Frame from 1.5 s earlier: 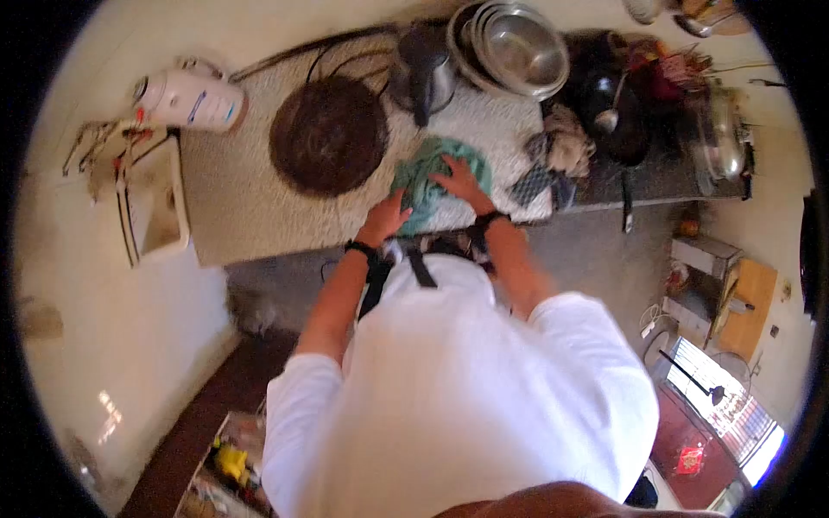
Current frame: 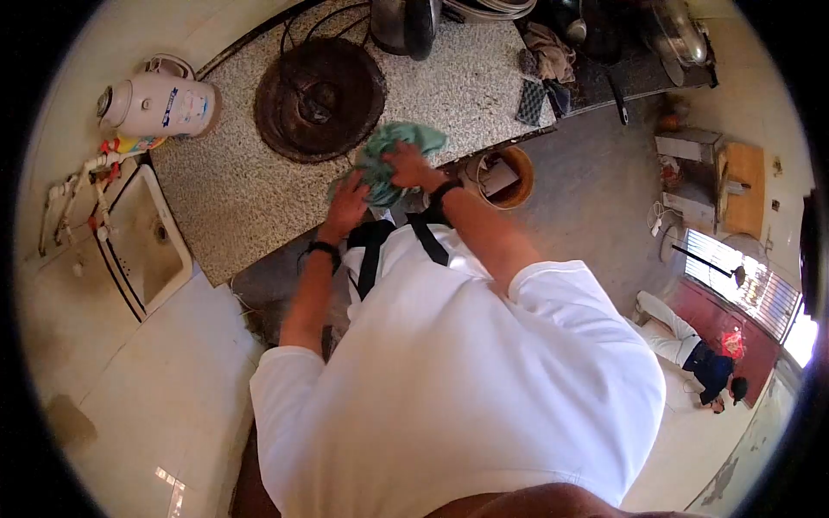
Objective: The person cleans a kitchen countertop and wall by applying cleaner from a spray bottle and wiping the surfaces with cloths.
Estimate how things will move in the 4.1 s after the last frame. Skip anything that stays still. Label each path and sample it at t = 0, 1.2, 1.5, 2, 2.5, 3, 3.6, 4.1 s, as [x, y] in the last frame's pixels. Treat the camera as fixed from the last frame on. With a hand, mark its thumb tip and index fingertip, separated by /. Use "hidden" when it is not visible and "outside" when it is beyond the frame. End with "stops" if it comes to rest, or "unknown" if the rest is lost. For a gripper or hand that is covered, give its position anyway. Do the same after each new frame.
green cloth: [392, 158] [492, 201] [601, 264] [643, 258] [655, 185] [657, 121] [647, 72] [629, 76]
left hand: [361, 203]/[365, 187] [481, 201]/[475, 182] [591, 265]/[592, 246] [651, 248]/[646, 242] [646, 149]/[637, 145] [648, 116]/[636, 113] [643, 79]/[636, 71] [632, 91]/[627, 88]
right hand: [393, 175]/[382, 156] [505, 236]/[509, 207] [600, 291]/[614, 268] [650, 262]/[647, 256] [666, 210]/[663, 191] [676, 121]/[663, 114] [654, 73]/[646, 72] [630, 84]/[625, 77]

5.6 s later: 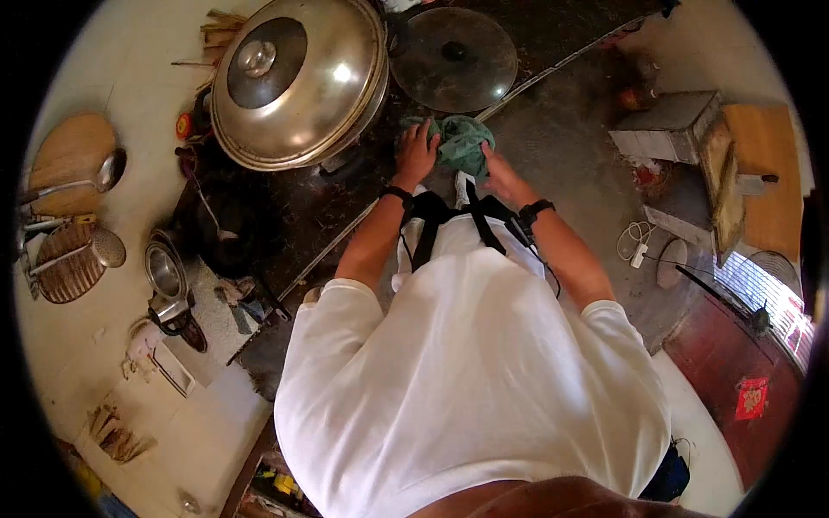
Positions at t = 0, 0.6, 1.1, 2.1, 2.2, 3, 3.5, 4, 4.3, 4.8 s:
green cloth: [459, 142] [379, 148] [440, 125] [544, 35] [552, 26] [533, 20] [532, 14] [553, 22] [578, 13] [546, 32]
left hand: [440, 140]/[428, 120] [384, 193]/[367, 171] [448, 155]/[429, 127] [545, 80]/[547, 53] [551, 64]/[544, 40] [531, 48]/[528, 43] [532, 48]/[525, 43] [561, 58]/[552, 54] [581, 38]/[573, 38] [545, 68]/[528, 52]
right hand: [485, 141]/[483, 152] [384, 184]/[378, 150] [449, 148]/[450, 136] [555, 68]/[555, 39] [566, 54]/[560, 30] [544, 35]/[532, 26] [549, 36]/[529, 16] [574, 46]/[555, 21] [594, 36]/[580, 12] [546, 46]/[523, 34]

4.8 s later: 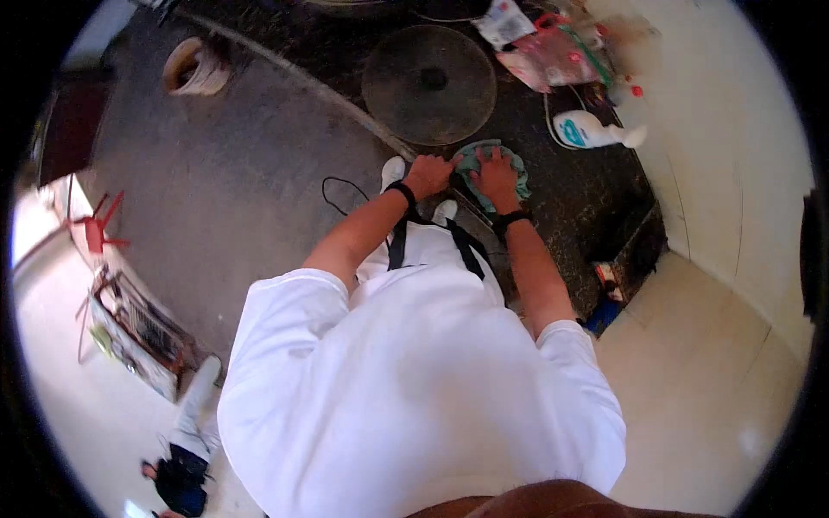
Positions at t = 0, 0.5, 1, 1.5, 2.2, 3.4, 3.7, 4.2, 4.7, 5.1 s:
green cloth: [491, 172] [483, 169] [552, 239] [542, 240] [533, 230] [547, 256] [513, 206] [553, 240] [570, 271] [553, 226]
left hand: [446, 176]/[459, 155] [451, 182]/[446, 157] [524, 245]/[530, 222] [512, 230]/[501, 211] [506, 258]/[508, 233] [523, 246]/[530, 240] [492, 177]/[511, 161] [526, 230]/[537, 224] [553, 273]/[553, 261] [517, 236]/[524, 220]
right hand: [473, 175]/[480, 149] [472, 197]/[472, 168] [547, 267]/[551, 249] [521, 251]/[527, 235] [535, 268]/[536, 255] [542, 267]/[547, 258] [504, 210]/[511, 199] [562, 249]/[562, 241] [562, 282]/[573, 275] [559, 234]/[576, 219]

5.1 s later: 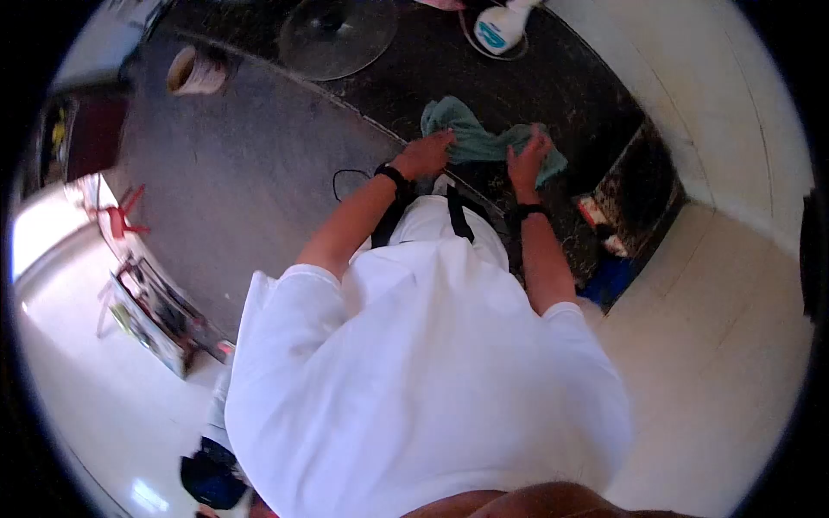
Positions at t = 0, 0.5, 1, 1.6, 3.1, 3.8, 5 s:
green cloth: [491, 140] [458, 133] [392, 89] [541, 106] [528, 147] stops
white spray bottle with teal label: [503, 26] [503, 26] [503, 26] [503, 26] [530, 24] [560, 40] [562, 43]
left hand: [445, 155]/[452, 138] [400, 159]/[405, 135] [386, 117]/[383, 106] [430, 120]/[431, 118] [578, 7]/[580, 2] [612, 31]/[607, 26] [604, 25]/[602, 18]
right hand: [505, 151]/[518, 126] [481, 144]/[520, 140] [401, 127]/[394, 103] [544, 117]/[565, 101] [513, 174]/[530, 158] [514, 174]/[531, 157] [526, 174]/[539, 156]

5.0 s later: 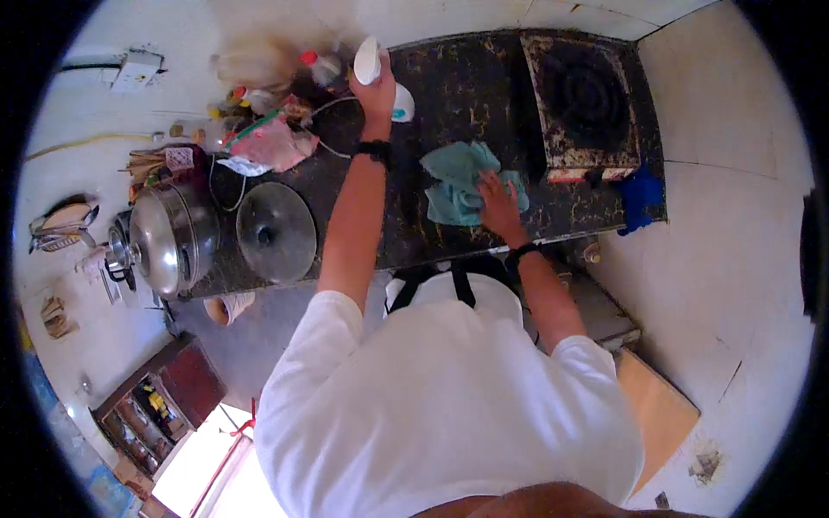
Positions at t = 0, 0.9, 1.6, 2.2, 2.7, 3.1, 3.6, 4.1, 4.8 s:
green cloth: [469, 184] [450, 207] [440, 231] [413, 250] [422, 216] [409, 203] [365, 212] [359, 195] [358, 193]
white spray bottle with teal label: [390, 92] [393, 94] hidden hidden [425, 86] [425, 86] [434, 84] [438, 90] [444, 59]
left hand: [382, 50]/[376, 44] [404, 94]/[360, 76] [433, 239]/[437, 214] [400, 248]/[402, 228] [410, 292]/[414, 258] [413, 234]/[414, 210] [344, 221]/[332, 214] [341, 178]/[331, 178] [340, 176]/[332, 176]
right hand: [487, 208]/[480, 186] [464, 227]/[448, 206] [444, 227]/[432, 210] [425, 227]/[419, 209] [491, 223]/[479, 208] [436, 156]/[437, 145] [469, 63]/[475, 70] [465, 57]/[478, 47] [456, 14]/[469, 3]

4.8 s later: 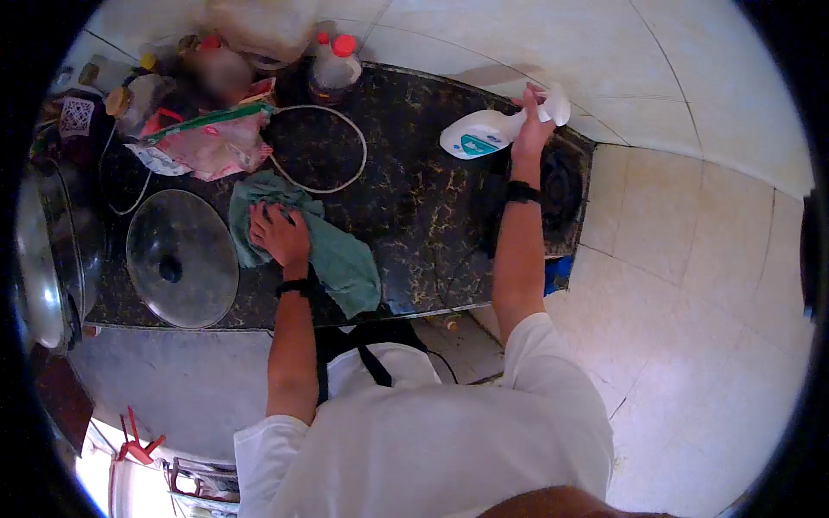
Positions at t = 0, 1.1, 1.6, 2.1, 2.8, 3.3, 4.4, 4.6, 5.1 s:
green cloth: [308, 238] [310, 241] [323, 279] [322, 297] [308, 302] [367, 274] [434, 187] [420, 183] [428, 196]
white spray bottle with teal label: [491, 132] [484, 155] [362, 210] [292, 243] [320, 160] [329, 153] stops
left hand: [288, 210]/[277, 206] [286, 217]/[274, 207] [353, 296]/[333, 270] [339, 315]/[324, 290] [311, 327]/[286, 303] [380, 297]/[388, 266] [371, 226]/[363, 212] [374, 221]/[361, 206] [385, 217]/[365, 202]
right hand: [525, 90]/[540, 84] [516, 124]/[532, 111] [350, 198]/[375, 175] [284, 264]/[288, 226] [294, 164]/[332, 115] [399, 258]/[416, 231] [440, 189]/[450, 167] [430, 186]/[436, 165] [405, 214]/[412, 197]

